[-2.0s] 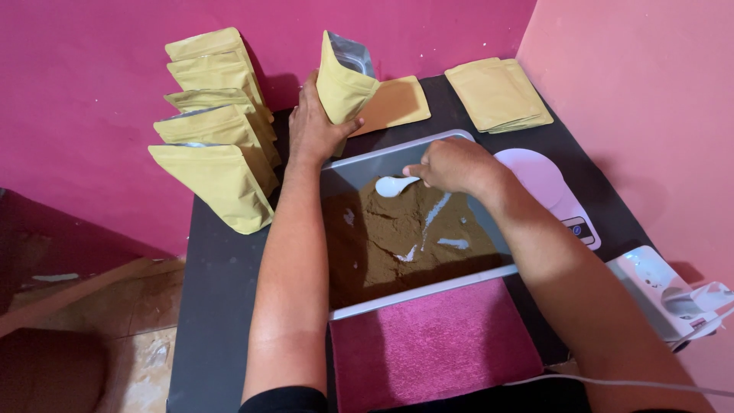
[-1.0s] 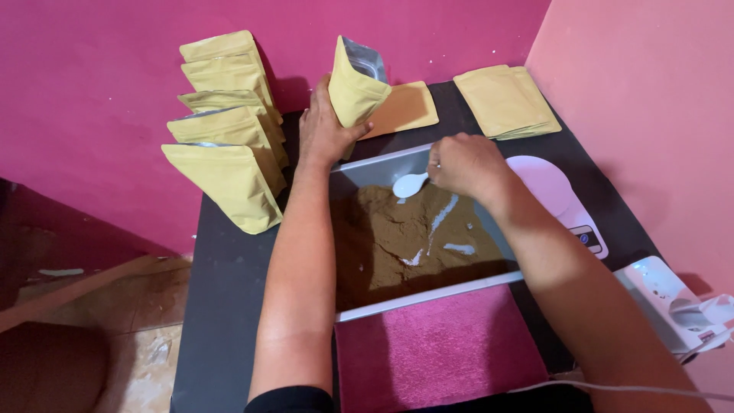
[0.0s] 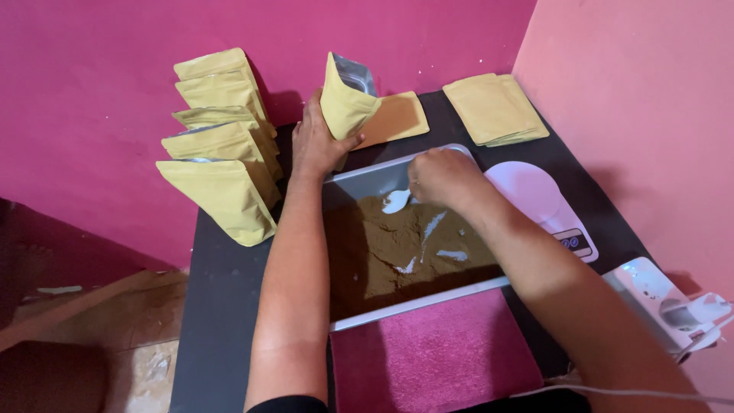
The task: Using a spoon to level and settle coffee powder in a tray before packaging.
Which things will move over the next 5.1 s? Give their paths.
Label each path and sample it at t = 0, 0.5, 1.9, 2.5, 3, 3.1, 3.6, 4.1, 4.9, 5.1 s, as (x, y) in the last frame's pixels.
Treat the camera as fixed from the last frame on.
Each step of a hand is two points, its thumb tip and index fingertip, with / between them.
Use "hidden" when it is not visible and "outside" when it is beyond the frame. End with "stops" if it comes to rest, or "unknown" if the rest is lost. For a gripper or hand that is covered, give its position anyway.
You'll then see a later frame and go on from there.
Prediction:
white plastic spoon: (403, 197) (411, 189) (405, 199) (428, 193) (388, 180) (378, 185) (407, 184) (404, 234) (386, 241) (388, 203)
left hand: (365, 139)/(320, 89) (366, 138)/(320, 89) (364, 138)/(317, 88) (364, 138)/(319, 89) (362, 126)/(315, 81) stops
right hand: (415, 188)/(419, 190) (418, 179)/(426, 175) (417, 190)/(422, 185) (441, 181)/(447, 172) (405, 172)/(401, 173) (398, 177)/(391, 179) (423, 187)/(422, 178) (405, 222)/(408, 230) (407, 222)/(392, 235) (399, 200)/(393, 198)

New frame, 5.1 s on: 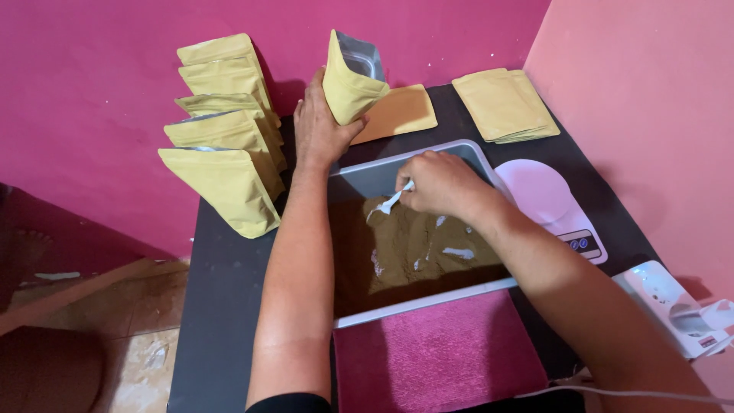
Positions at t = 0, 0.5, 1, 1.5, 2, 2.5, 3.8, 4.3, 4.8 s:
white plastic spoon: (395, 198) (377, 270) (396, 203) (387, 196) (417, 184) (414, 201) (406, 177) (427, 184) (417, 179)
right hand: (406, 195)/(400, 193) (385, 258)/(377, 262) (432, 195)/(416, 196) (405, 191)/(398, 189) (434, 173)/(439, 177) (424, 190)/(430, 187) (415, 170)/(422, 170) (433, 178)/(436, 165) (432, 150)/(433, 146)

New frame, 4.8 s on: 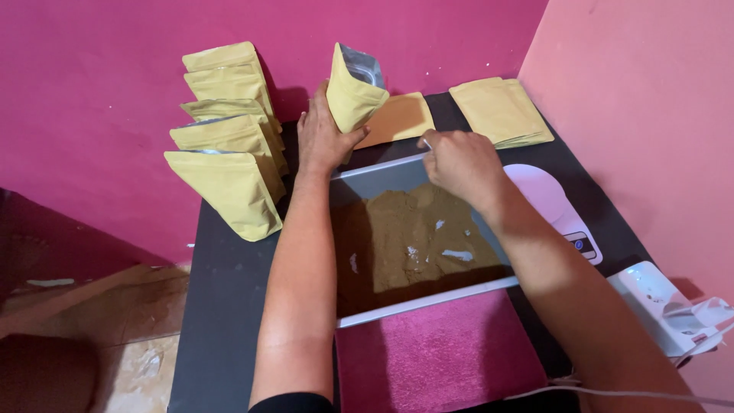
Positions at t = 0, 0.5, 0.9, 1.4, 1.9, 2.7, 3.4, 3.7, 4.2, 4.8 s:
white plastic spoon: (417, 183) (406, 177) (376, 199) (413, 175) (393, 195) (411, 188) (408, 188) (408, 198) (408, 188) (408, 222)
right hand: (432, 156)/(432, 152) (406, 165)/(394, 164) (387, 183)/(382, 192) (410, 156)/(414, 162) (406, 172)/(396, 186) (412, 161)/(402, 171) (413, 166)/(397, 170) (408, 174)/(394, 185) (412, 168)/(395, 173) (401, 192)/(392, 204)

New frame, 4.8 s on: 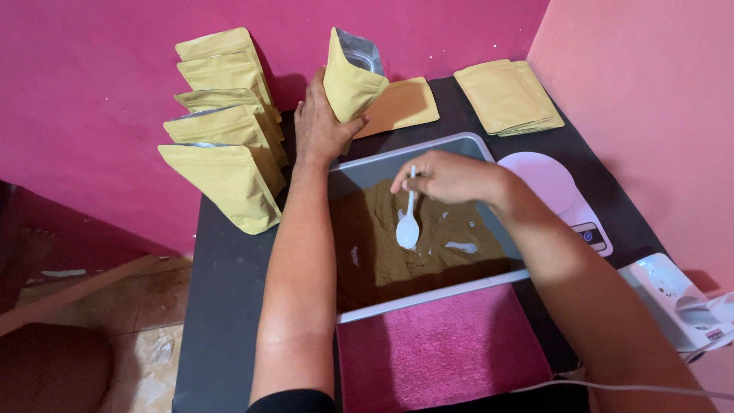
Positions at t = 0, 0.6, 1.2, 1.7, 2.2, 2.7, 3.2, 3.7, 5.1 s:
white plastic spoon: (409, 213) (411, 188) (413, 198) (408, 186) (408, 187) (407, 186) (413, 184) (412, 188) (416, 217)
right hand: (402, 182)/(393, 195) (409, 162)/(394, 169) (412, 167)/(396, 178) (410, 162)/(393, 171) (410, 163)/(391, 172) (407, 164)/(393, 176) (416, 158)/(399, 170) (410, 160)/(396, 171) (408, 180)/(397, 194)

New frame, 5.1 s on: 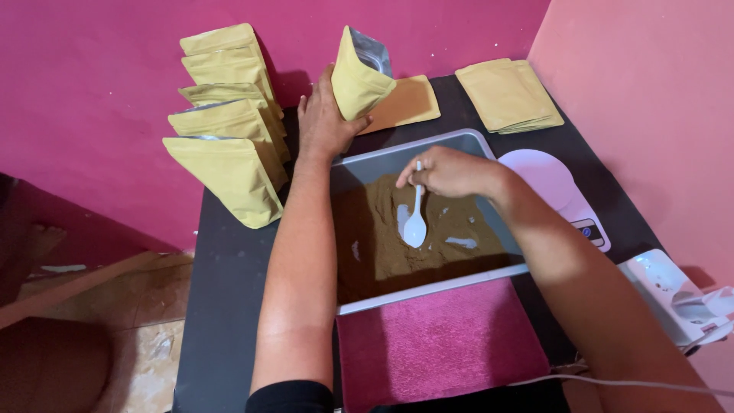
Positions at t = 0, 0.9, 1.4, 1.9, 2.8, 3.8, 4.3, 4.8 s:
white plastic spoon: (416, 212) (414, 181) (415, 188) (417, 202) (417, 200) (414, 183) (415, 208) (413, 177)
right hand: (409, 175)/(398, 189) (414, 154)/(400, 163) (412, 156)/(401, 167) (410, 167)/(399, 179) (411, 163)/(399, 177) (414, 155)/(400, 167) (411, 174)/(398, 189) (414, 154)/(399, 155)

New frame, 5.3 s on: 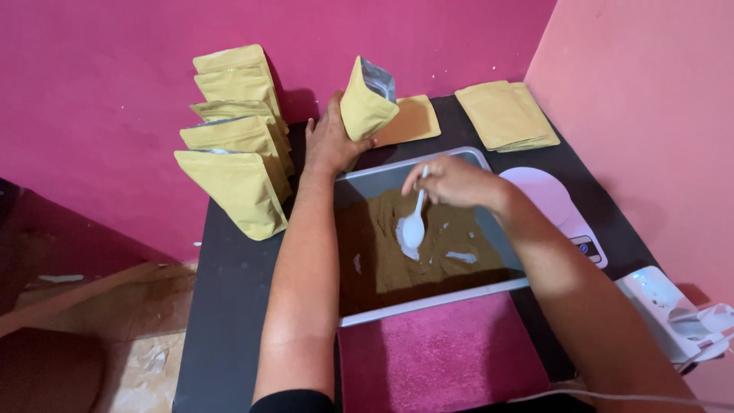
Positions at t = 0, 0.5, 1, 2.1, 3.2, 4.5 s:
white plastic spoon: (417, 212) (409, 204) (417, 202) (418, 228) (417, 233) (407, 193)
open yellow foil-lined pouch: (367, 106) (367, 107) (367, 108) (366, 108) (368, 110) (393, 120)
left hand: (379, 143)/(340, 92) (380, 145)/(341, 93) (381, 144)/(342, 93) (380, 145)/(342, 94) (381, 147)/(344, 97) (388, 161)/(368, 114)
right hand: (420, 184)/(405, 189) (419, 185)/(402, 189) (425, 177)/(409, 182) (417, 192)/(408, 208) (417, 201)/(404, 209) (419, 190)/(420, 180)

